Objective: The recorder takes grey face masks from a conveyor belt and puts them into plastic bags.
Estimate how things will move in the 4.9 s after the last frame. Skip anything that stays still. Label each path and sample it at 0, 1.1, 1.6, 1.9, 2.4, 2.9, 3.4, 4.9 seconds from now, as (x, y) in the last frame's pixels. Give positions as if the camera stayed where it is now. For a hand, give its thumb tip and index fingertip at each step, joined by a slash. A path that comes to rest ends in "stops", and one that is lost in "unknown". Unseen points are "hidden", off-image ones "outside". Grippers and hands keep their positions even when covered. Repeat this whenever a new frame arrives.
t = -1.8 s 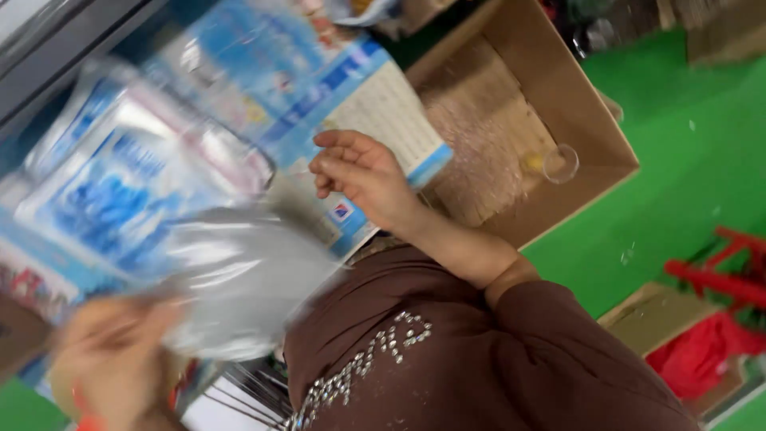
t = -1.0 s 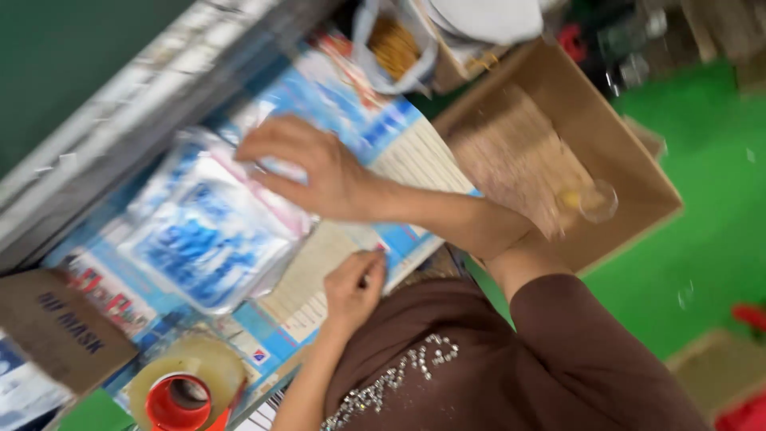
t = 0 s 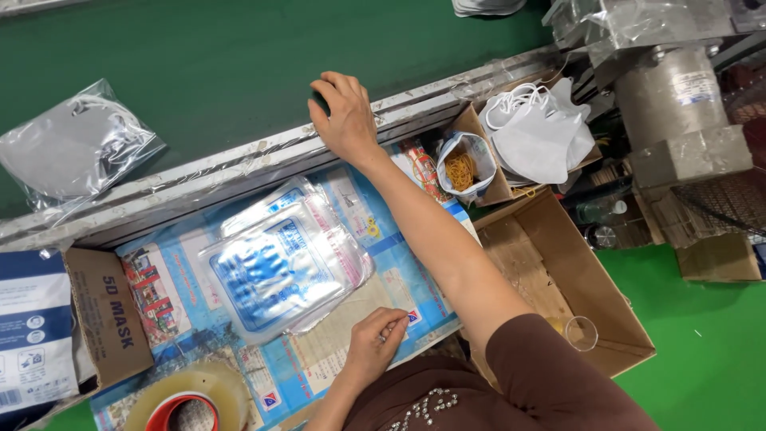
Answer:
stack of grey face masks: (488, 7) (337, 55) (350, 321) (396, 318) (391, 357) (404, 371) (345, 229) (374, 334)
clear plastic bag: hidden hidden hidden hidden hidden hidden (262, 275) (362, 328)
left hand: (405, 321)/(406, 318) (397, 328)/(393, 313) (360, 344)/(339, 312) (332, 380)/(333, 318) (383, 365)/(365, 326) (373, 371)/(383, 344) (295, 258)/(290, 257) (364, 323)/(346, 308)
right hand: (312, 103)/(314, 83) (362, 31)/(359, 20) (361, 334)/(338, 283) (368, 325)/(349, 293) (378, 331)/(365, 309) (391, 351)/(359, 316) (340, 261)/(342, 230) (374, 309)/(368, 304)

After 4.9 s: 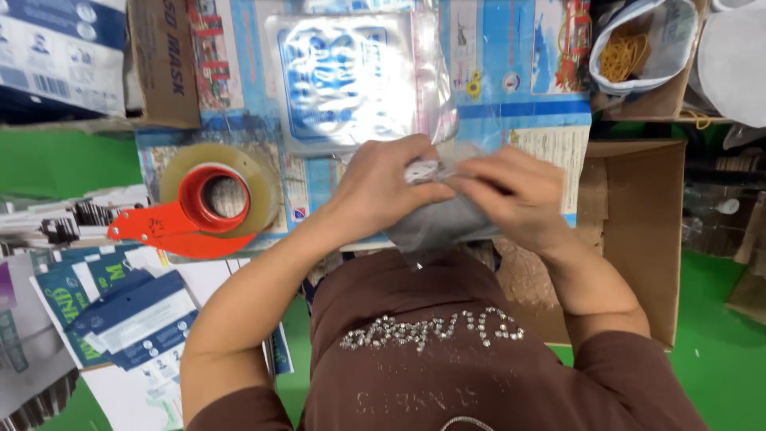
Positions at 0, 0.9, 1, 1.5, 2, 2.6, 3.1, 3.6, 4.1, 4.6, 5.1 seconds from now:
stack of grey face masks: (440, 213) (433, 221) (433, 220) (432, 212) (482, 211) (477, 253) (460, 221) (468, 207) outside stops
clear plastic bag: (440, 204) (431, 210) (431, 209) (430, 198) (471, 199) (467, 256) (455, 218) (459, 204) outside stops
left hand: (449, 200)/(434, 173) (422, 195)/(419, 140) (423, 199)/(416, 138) (404, 193)/(410, 154) (436, 184)/(453, 167) (391, 227)/(409, 228) (394, 234)/(388, 223) (380, 199)/(384, 194) (444, 135)/(451, 122) (474, 193)/(479, 187) (469, 187)/(472, 181)
right hand: (461, 190)/(458, 181) (430, 158)/(426, 137) (426, 155)/(424, 126) outside/(765, 221) (596, 208)/(604, 204) (514, 213)/(510, 216) (541, 184)/(538, 145) (507, 141)/(503, 133) outside outside outside

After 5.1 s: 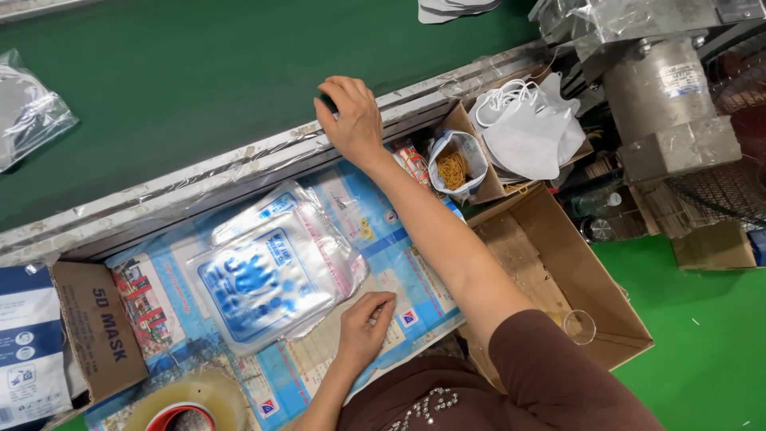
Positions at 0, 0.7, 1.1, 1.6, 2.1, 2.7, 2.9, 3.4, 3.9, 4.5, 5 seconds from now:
stack of grey face masks: (457, 10) (457, 10) outside (341, 282) (447, 283) (367, 358) (363, 365) (394, 387) (329, 241) (362, 294) (347, 320)
clear plastic bag: hidden hidden hidden hidden hidden hidden hidden hidden (262, 281) (317, 311) (348, 321)
left hand: (392, 304)/(392, 297) (390, 302)/(391, 295) (394, 303)/(394, 297) (341, 311)/(317, 282) (345, 366)/(322, 307) (359, 365)/(349, 334) (363, 367)/(352, 335) (373, 377)/(383, 355) (285, 258)/(279, 256) (316, 319)/(307, 304) (364, 348)/(343, 301)
right hand: (318, 102)/(322, 88) (302, 103)/(292, 64) (371, 12)/outside (362, 284)/(349, 254) (376, 342)/(363, 298) (375, 346)/(361, 314) (373, 347)/(366, 327) (386, 351)/(362, 338) (334, 263)/(334, 239) (355, 307)/(356, 287) (364, 347)/(352, 332)

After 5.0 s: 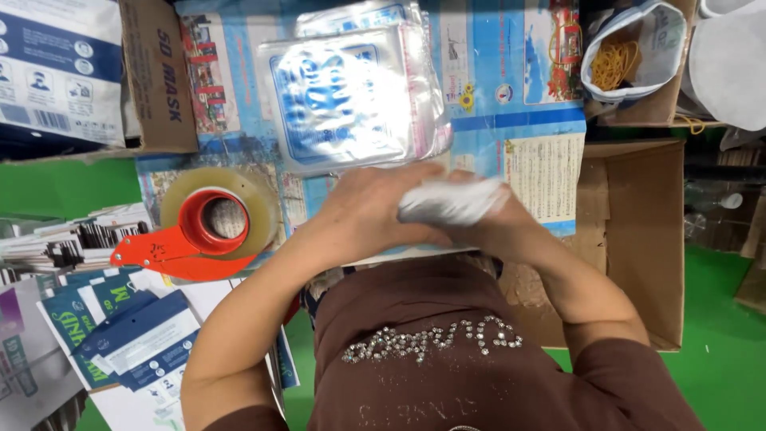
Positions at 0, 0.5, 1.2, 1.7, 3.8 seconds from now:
stack of grey face masks: (449, 204) (428, 192) (441, 241) (449, 222) outside
clear plastic bag: (445, 204) (440, 186) (440, 227) (447, 210) outside
left hand: (452, 242)/(449, 178) (427, 196)/(406, 192) (439, 216)/(427, 144) (422, 188)/(434, 166) (330, 165)/(323, 141)
right hand: (428, 229)/(419, 206) (536, 159)/(552, 157) (445, 165)/(442, 139) (657, 256)/(662, 266) unknown

